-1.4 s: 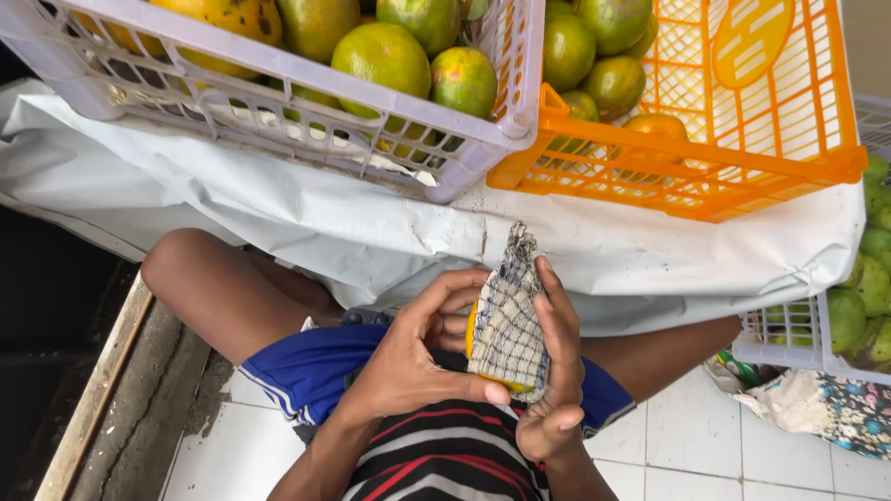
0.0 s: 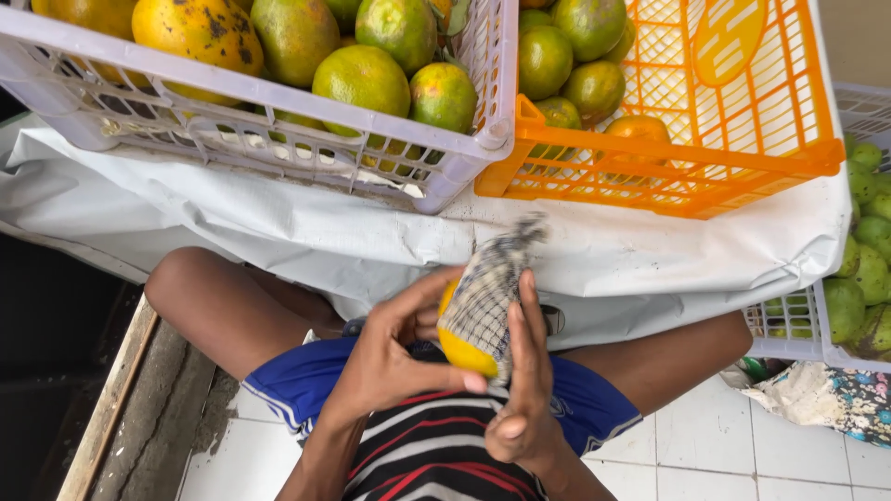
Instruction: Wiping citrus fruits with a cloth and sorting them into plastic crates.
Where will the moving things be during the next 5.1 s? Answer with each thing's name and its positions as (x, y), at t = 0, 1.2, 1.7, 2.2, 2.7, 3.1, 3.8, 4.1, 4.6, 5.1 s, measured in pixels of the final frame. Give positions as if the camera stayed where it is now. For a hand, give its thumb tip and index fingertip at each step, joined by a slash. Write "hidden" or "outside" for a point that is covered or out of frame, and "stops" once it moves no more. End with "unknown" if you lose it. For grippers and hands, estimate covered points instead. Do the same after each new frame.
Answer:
checkered cloth: (490, 295) (506, 291) (480, 313) (491, 323) (512, 334) (506, 286) (523, 286) (515, 283) (515, 371) (477, 362)
yellow citrus fruit: (468, 331) (465, 297) (483, 335) (501, 377) (482, 319) (483, 323) (505, 332) (528, 364) (474, 218) hidden
left hand: (478, 393)/(475, 272) (479, 366)/(457, 246) (488, 388)/(475, 277) (483, 423)/(493, 319) (486, 391)/(497, 283) (493, 380)/(448, 295) (512, 389)/(496, 289) (519, 419)/(526, 316) (501, 295)/(426, 89) unknown
right hand: (522, 419)/(511, 305) (512, 406)/(516, 303) (497, 412)/(481, 311) (590, 375)/(498, 301) (527, 421)/(524, 340) (544, 338)/(529, 275) (567, 336)/(526, 294) (573, 320)/(534, 314) (541, 320)/(500, 301) (521, 332)/(461, 328)

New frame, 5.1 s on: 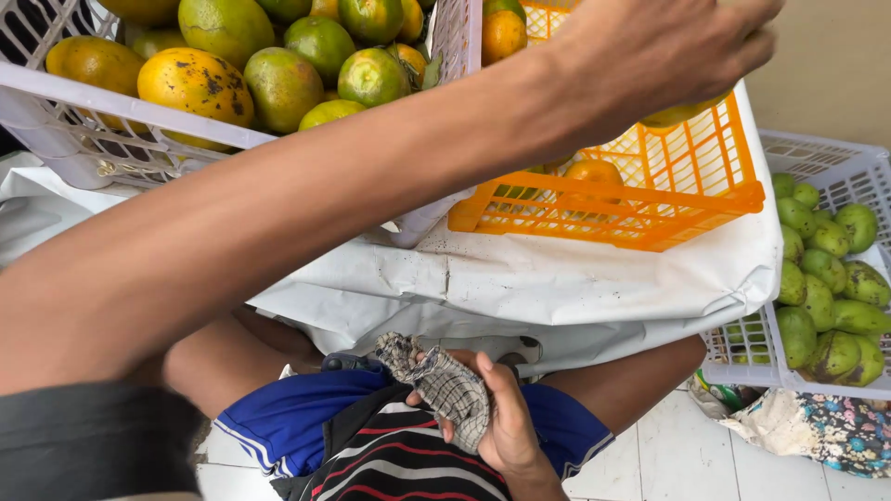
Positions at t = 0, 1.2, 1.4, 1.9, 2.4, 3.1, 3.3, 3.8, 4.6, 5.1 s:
checkered cloth: (445, 387) (763, 27) (728, 42) (731, 15) outside outside outside outside outside outside
yellow citrus fruit: hidden (636, 92) (625, 111) (602, 96) stops
right hand: (486, 357)/(431, 354) (763, 63)/(773, 11) (741, 73)/(735, 41) (751, 41)/(735, 12) outside outside outside outside outside outside

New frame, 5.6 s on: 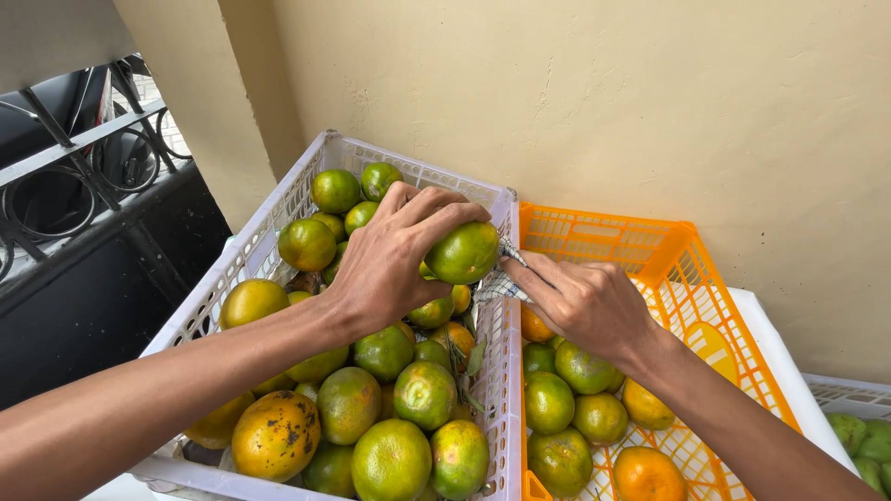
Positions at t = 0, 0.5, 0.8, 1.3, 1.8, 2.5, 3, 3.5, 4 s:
checkered cloth: (501, 276) (487, 308) (498, 269) (677, 426) outside outside outside outside outside
green citrus fruit: (462, 250) (469, 261) (442, 206) (397, 167) outside outside outside outside outside
left hand: (440, 282)/(481, 212) (471, 301)/(475, 223) (451, 174)/(457, 207) (391, 145)/(417, 175) outside outside outside outside outside
right hand: (528, 291)/(512, 267) (503, 303)/(500, 297) (526, 267)/(509, 248) unknown

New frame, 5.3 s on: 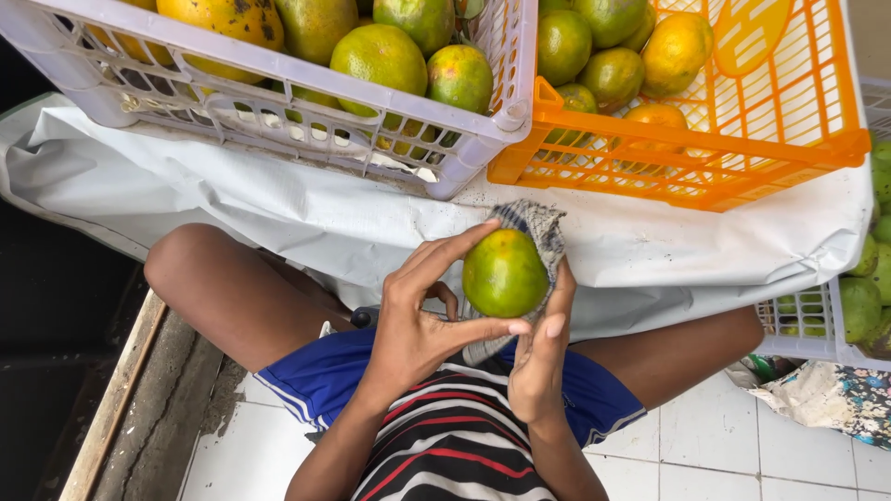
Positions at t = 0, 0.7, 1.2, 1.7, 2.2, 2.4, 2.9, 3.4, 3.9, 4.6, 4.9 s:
checkered cloth: (540, 244) (540, 284) (513, 281) (526, 269) (528, 287) (532, 281) (528, 279) (546, 285) (523, 260) (520, 250) (532, 268)
green citrus fruit: (505, 273) (494, 275) (475, 257) (488, 262) (494, 261) (495, 274) (495, 263) (499, 292) (488, 274) (516, 308) (492, 252)
left hand: (519, 333)/(492, 224) (512, 336)/(479, 232) (493, 322)/(452, 220) (498, 324)/(467, 217) (517, 334)/(486, 217) (511, 346)/(487, 224) (512, 335)/(490, 227) (508, 349)/(496, 248) (501, 338)/(499, 238) (524, 359)/(502, 251) (507, 315)/(480, 221)
right hand: (553, 323)/(551, 249) (526, 366)/(544, 294) (498, 370)/(515, 283) (504, 358)/(520, 278) (532, 382)/(552, 286) (546, 378)/(547, 283) (518, 370)/(526, 285) (523, 379)/(540, 295) (500, 364)/(516, 285) (585, 333)/(537, 259) (524, 371)/(518, 290)

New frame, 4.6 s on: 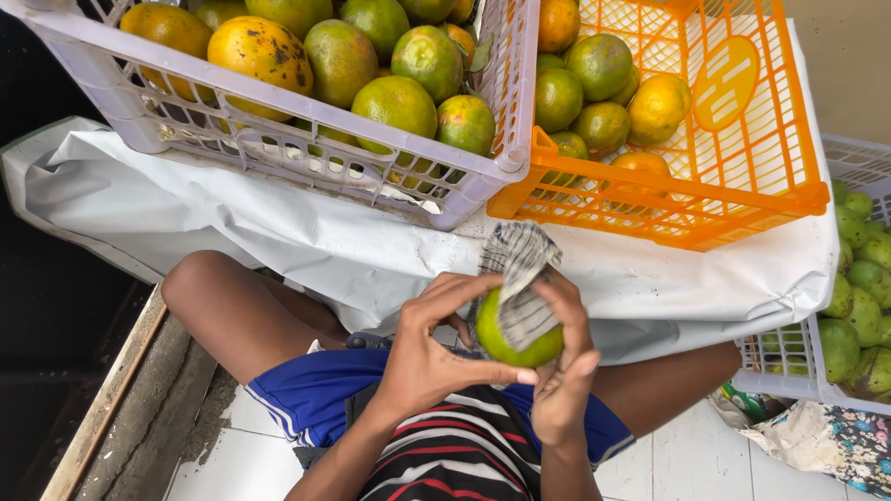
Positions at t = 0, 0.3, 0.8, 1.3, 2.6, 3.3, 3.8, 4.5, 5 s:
checkered cloth: (522, 276) (533, 292) (530, 298) (527, 302) (537, 280) (513, 312) (541, 306) (518, 278) (520, 282)
green citrus fruit: (518, 328) (497, 276) (492, 280) (493, 283) (498, 297) (488, 283) (498, 283) (496, 330) (499, 340)
left hand: (524, 377)/(506, 275) (508, 335)/(486, 247) (496, 338)/(485, 251) (507, 343)/(485, 253) (519, 355)/(482, 262) (469, 302)/(489, 267) (520, 331)/(489, 243) (513, 366)/(493, 274) (505, 379)/(501, 294)
right hand: (581, 354)/(537, 285) (524, 388)/(519, 312) (513, 396)/(514, 321) (515, 390)/(523, 318) (542, 366)/(530, 303) (510, 416)/(532, 325) (549, 394)/(544, 312) (505, 369)/(500, 294) (527, 366)/(509, 300)

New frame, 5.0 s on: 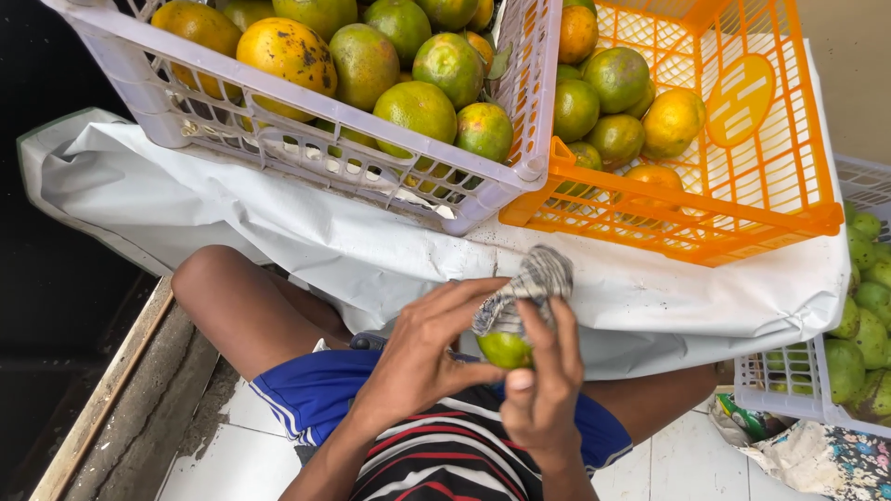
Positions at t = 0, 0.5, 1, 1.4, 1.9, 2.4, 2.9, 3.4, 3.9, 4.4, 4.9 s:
checkered cloth: (529, 285) (539, 289) (530, 294) (537, 279) (552, 304) (532, 302) (547, 319) (547, 306) (533, 296) (529, 295) (596, 338)
green citrus fruit: (507, 342) (504, 327) (485, 307) (503, 314) (507, 297) (499, 289) (514, 298) (508, 289) (516, 341) (507, 332) (581, 383)
left hand: (512, 381)/(511, 296) (516, 386)/(505, 287) (514, 355)/(489, 268) (479, 306)/(511, 272) (516, 360)/(504, 255) (502, 357)/(493, 255) (518, 355)/(500, 260) (512, 348)/(494, 264) (509, 390)/(513, 301) (502, 384)/(505, 291) (561, 427)/(564, 333)
right hand: (534, 369)/(517, 303) (549, 380)/(542, 308) (524, 380)/(525, 308) (477, 352)/(543, 298) (525, 394)/(534, 321) (494, 391)/(504, 326) (526, 396)/(553, 324) (523, 393)/(540, 320) (549, 379)/(535, 314) (500, 382)/(534, 315) (617, 445)/(605, 355)

